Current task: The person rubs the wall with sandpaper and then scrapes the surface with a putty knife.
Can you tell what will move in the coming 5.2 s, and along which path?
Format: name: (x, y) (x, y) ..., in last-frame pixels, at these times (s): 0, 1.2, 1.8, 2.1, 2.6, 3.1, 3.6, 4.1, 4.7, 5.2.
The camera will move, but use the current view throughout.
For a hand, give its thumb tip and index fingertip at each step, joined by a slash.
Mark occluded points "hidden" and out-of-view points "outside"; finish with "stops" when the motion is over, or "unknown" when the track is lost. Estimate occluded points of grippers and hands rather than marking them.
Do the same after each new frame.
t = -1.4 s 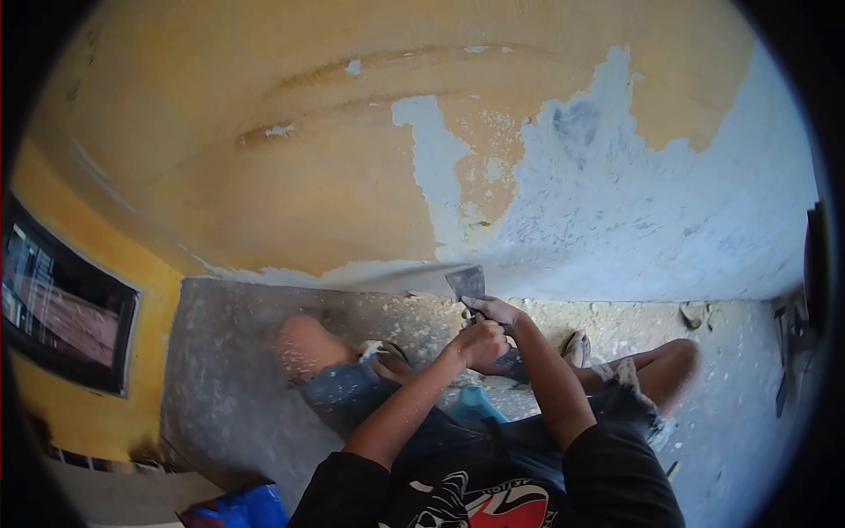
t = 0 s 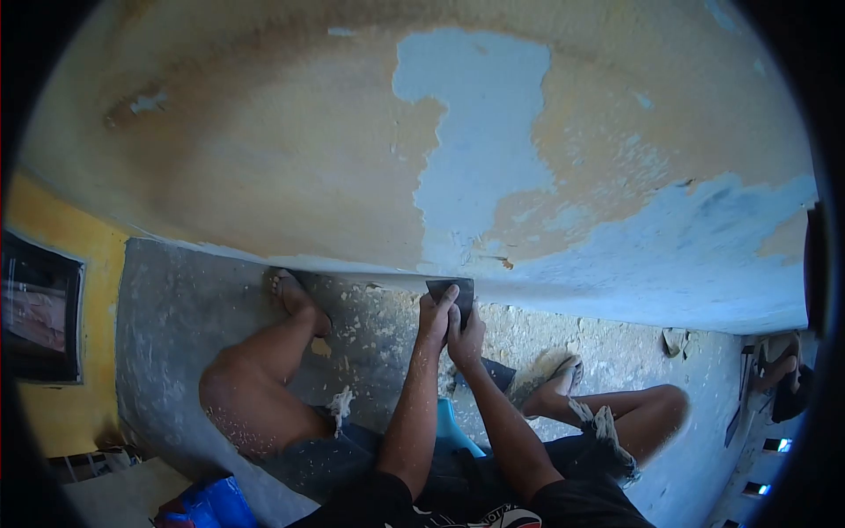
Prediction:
metal putty knife with wooden handle: (456, 304) (459, 298) (457, 284) (459, 284) (459, 281) stops
left hand: (453, 286)/(458, 284) (456, 279)/(458, 280) (451, 265)/(456, 267) (443, 272)/(464, 273) (442, 268)/(459, 266) (432, 266)/(447, 266) (448, 264)/(455, 276) (447, 258)/(454, 266) (442, 261)/(449, 265) (439, 262)/(446, 272)
right hand: (452, 304)/(464, 294) (455, 303)/(465, 291) (449, 291)/(467, 272) (458, 294)/(481, 278) (457, 292)/(478, 278) (450, 291)/(469, 275) (452, 289)/(466, 277) (453, 288)/(458, 275) (448, 288)/(448, 281) (449, 290)/(454, 277)

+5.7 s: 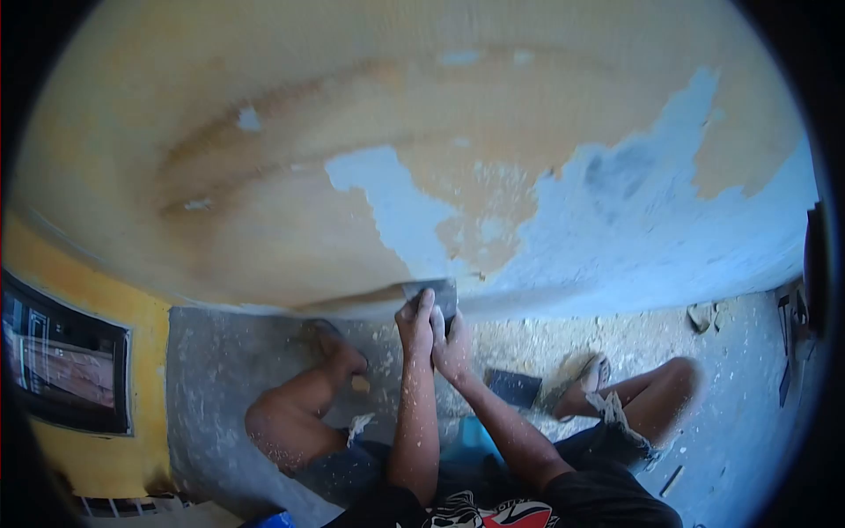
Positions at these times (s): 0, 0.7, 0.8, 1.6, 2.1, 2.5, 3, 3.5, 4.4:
metal putty knife with wooden handle: (441, 301) (439, 296) (440, 288) (468, 319) (466, 317) stops
left hand: (428, 289)/(434, 291) (427, 279)/(434, 284) (425, 268)/(431, 274) (466, 310)/(469, 307) (460, 309)/(461, 307) (463, 308)/(464, 308) (458, 310)/(460, 310) stops
right hand: (436, 310)/(439, 306) (433, 302)/(434, 297) (435, 296)/(438, 291) (466, 338)/(475, 333) (466, 332)/(477, 316) (466, 334)/(474, 318) (463, 336)/(472, 323) (462, 332)/(472, 318) (459, 332)/(466, 323)

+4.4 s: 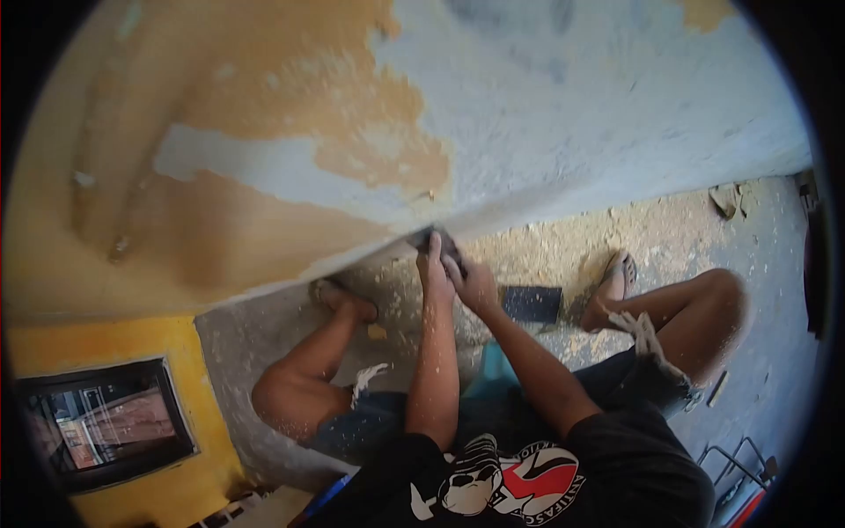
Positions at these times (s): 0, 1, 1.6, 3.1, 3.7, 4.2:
metal putty knife with wooden handle: (444, 246) (480, 227) (479, 228) (450, 234) (459, 242) (436, 248)
left hand: (430, 229)/(436, 230) (461, 224)/(483, 218) (461, 226)/(479, 221) (432, 235)/(452, 229) (441, 233)/(455, 231) (422, 244)/(435, 240)
right hand: (444, 259)/(452, 245) (488, 242)/(501, 240) (487, 241)/(500, 239) (460, 246)/(473, 246) (460, 262)/(473, 252) (441, 267)/(456, 264)

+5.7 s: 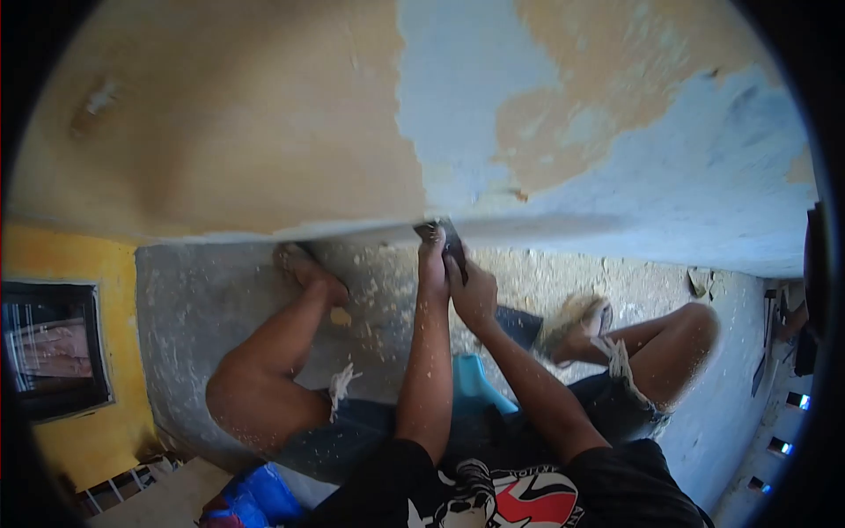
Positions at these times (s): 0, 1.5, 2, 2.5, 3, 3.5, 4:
metal putty knife with wooden handle: (449, 240) (483, 251) (481, 239) (484, 237) (486, 245) (484, 248) (492, 238)
left hand: (436, 230)/(451, 236) (477, 235)/(481, 238) (478, 229)/(481, 231) (481, 221)/(485, 225) (484, 227)/(483, 228) (480, 232)/(482, 232) (485, 217)/(489, 221)
right hand: (453, 264)/(462, 264) (478, 269)/(481, 277) (478, 266)/(481, 273) (478, 258)/(479, 268) (479, 265)/(481, 277) (481, 266)/(488, 273) (488, 256)/(489, 265)

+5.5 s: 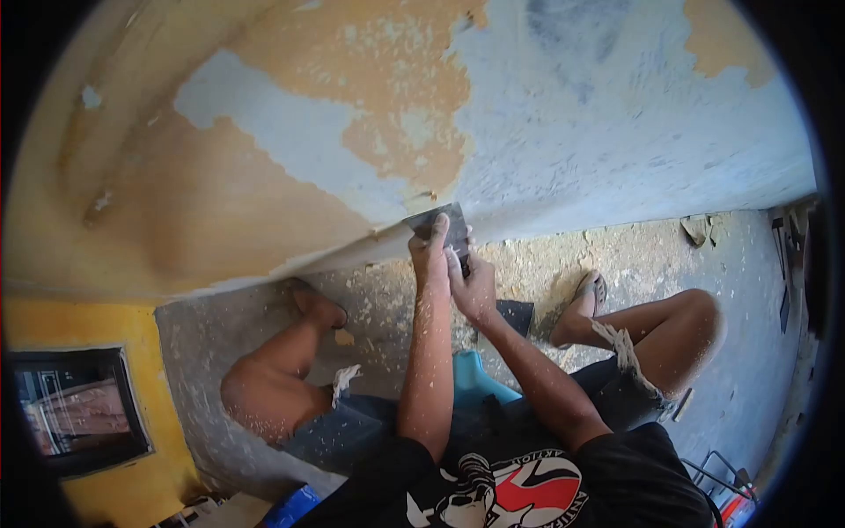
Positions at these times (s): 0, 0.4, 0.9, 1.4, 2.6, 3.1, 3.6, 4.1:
metal putty knife with wooden handle: (450, 232) (451, 231) (444, 223) (450, 226) (444, 224) (447, 193) (427, 233) (663, 230)
left hand: (443, 213)/(451, 218) (442, 213)/(449, 217) (435, 208)/(444, 214) (439, 206)/(448, 210) (434, 204)/(442, 209) (431, 174)/(440, 178) (350, 224)/(377, 187) (430, 279)/(473, 282)
right hand: (447, 253)/(452, 267) (448, 253)/(454, 259) (440, 254)/(450, 236) (445, 251)/(451, 263) (443, 251)/(451, 268) (441, 231)/(446, 229) (496, 367)/(508, 231) (702, 333)/(687, 239)

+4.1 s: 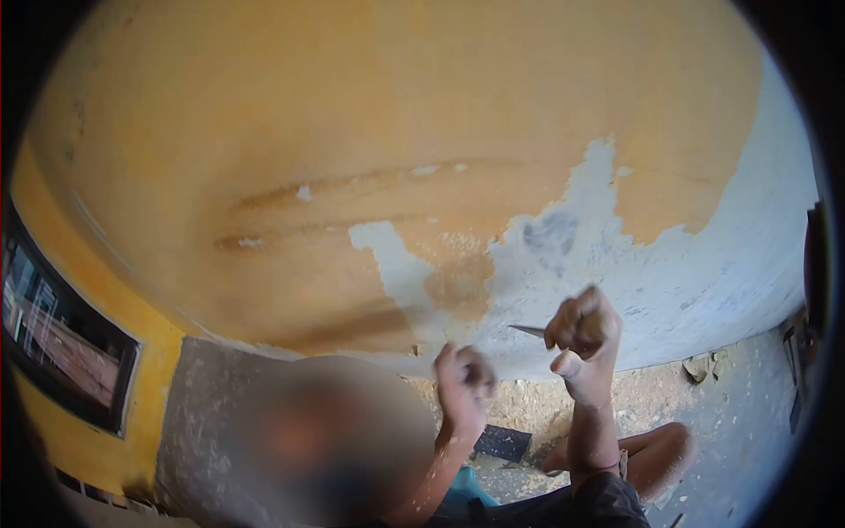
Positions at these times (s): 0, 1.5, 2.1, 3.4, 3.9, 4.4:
metal putty knife with wooden handle: (541, 333) (517, 279) (520, 265) (502, 276) (510, 281) (513, 293)
left hand: (451, 364)/(473, 372) (465, 382)/(407, 388) (500, 329)/(447, 366) (442, 324)/(403, 340) (472, 371)/(424, 381) (474, 346)/(437, 363)
right hand: (552, 366)/(569, 341) (409, 306)/(426, 298) (429, 282)/(446, 278) (418, 295)/(429, 285) (428, 319)/(440, 308) (434, 315)/(444, 300)

